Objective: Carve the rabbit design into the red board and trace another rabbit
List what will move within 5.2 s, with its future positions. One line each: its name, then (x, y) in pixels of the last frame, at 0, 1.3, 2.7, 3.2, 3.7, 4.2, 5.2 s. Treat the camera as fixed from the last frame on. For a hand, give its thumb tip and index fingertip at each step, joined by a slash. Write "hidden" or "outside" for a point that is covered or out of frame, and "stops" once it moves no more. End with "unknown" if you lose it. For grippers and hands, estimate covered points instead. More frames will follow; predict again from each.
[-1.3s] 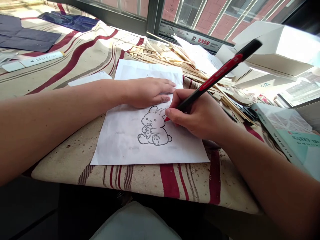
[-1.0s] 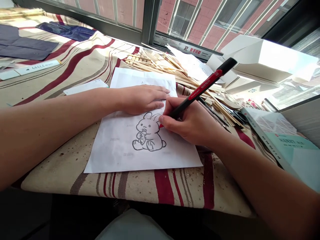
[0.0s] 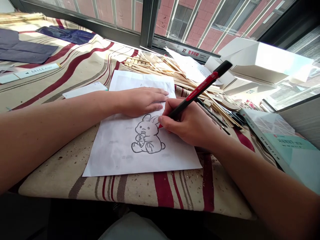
red and black pen: (197, 93) (192, 98) (192, 100) (193, 100) (192, 104) (191, 106) (192, 101)
right hand: (160, 121)/(170, 122) (154, 128)/(163, 128) (159, 133)/(169, 134) (162, 136)/(173, 137) (160, 141)/(172, 140) (159, 147)/(170, 142) (157, 141)/(168, 136)

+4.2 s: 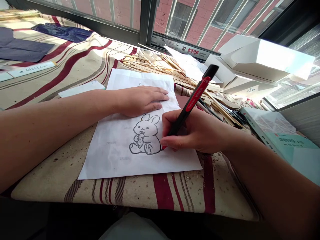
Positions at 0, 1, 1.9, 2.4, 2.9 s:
red and black pen: (191, 105) (192, 100) (196, 102) (196, 105) (219, 109)
left hand: (161, 107)/(167, 104) (161, 107)/(169, 103) (161, 106)/(167, 102) (162, 106)/(165, 105) (148, 102)/(153, 87)
right hand: (158, 148)/(169, 142) (156, 141)/(167, 137) (157, 139)/(169, 136) (157, 144)/(168, 142) (179, 94)/(174, 100)

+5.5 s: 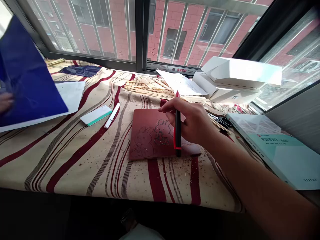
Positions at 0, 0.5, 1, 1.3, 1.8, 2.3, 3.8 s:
red and black pen: (178, 125) (130, 110) (106, 101) stops
red carving board: (159, 135) (159, 135) (159, 135) (163, 134) (171, 140) (171, 140) (169, 145)
white marker: (113, 115) (113, 115) (113, 115) (113, 115) (113, 115) (115, 114) (109, 110)
black-handled carving knife: hidden hidden (193, 115) (193, 115) (193, 115) (196, 115) (216, 112)
right hand: (169, 113)/(161, 113) (134, 104)/(125, 105) (155, 91)/(144, 86) (203, 104)/(200, 105) (193, 121)/(198, 121) (193, 122)/(196, 118) (196, 113)/(195, 114)

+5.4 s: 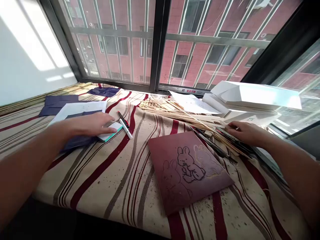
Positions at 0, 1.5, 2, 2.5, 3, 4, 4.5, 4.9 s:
red carving board: (187, 168) (187, 168) (187, 168) (187, 168) (182, 173) (179, 178) stops
white and green sanding block: (110, 132) (227, 178) (214, 159) (210, 158) (207, 168) (221, 164) (211, 198) (208, 188)
left hand: (116, 131)/(115, 124) (181, 140)/(182, 135) (176, 138)/(182, 132) (175, 140)/(182, 133) (178, 141)/(183, 138) (186, 152)/(192, 152) stops
right hand: (222, 129)/(228, 133) (227, 190)/(217, 178) (211, 163)/(200, 155) (203, 157)/(195, 148) (209, 168)/(198, 158) (225, 176)/(210, 168) (226, 207)/(207, 202) (203, 232)/(200, 178)

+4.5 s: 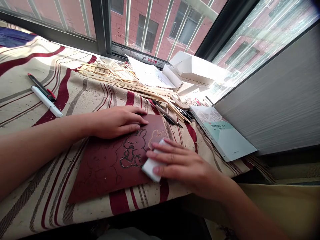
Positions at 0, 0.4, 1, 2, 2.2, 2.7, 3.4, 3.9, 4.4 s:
white and green sanding block: (155, 163) (153, 155) (157, 153) (159, 134) (156, 141) (159, 134) (159, 148) (167, 143) (165, 170)
right hand: (167, 166)/(153, 168) (147, 195)/(148, 148) (150, 182)/(146, 152) (164, 154)/(151, 145) (162, 155)/(149, 150) (161, 154)/(150, 147) (157, 165)/(149, 139) (164, 166)/(155, 144) (164, 206)/(149, 166)

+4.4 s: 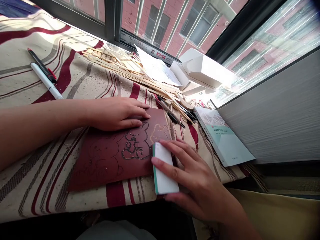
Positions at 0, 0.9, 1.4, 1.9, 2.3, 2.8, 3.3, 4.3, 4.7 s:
white and green sanding block: (165, 169) (170, 173) (188, 201) (163, 183) (163, 174) (161, 160) (179, 117) stops
left hand: (141, 123)/(147, 120) (145, 122)/(151, 124) (145, 122)/(150, 125) (145, 123)/(151, 124) (143, 121)/(149, 125) (141, 120)/(148, 125) (144, 124)/(150, 124) (149, 143)/(159, 137) (149, 155)/(161, 137)
right hand: (161, 204)/(149, 162) (165, 210)/(151, 167) (183, 234)/(181, 181) (158, 215)/(149, 162) (157, 203)/(150, 157) (161, 179)/(152, 143) (175, 100)/(164, 98) (171, 167)/(163, 160) (168, 165)/(158, 159)

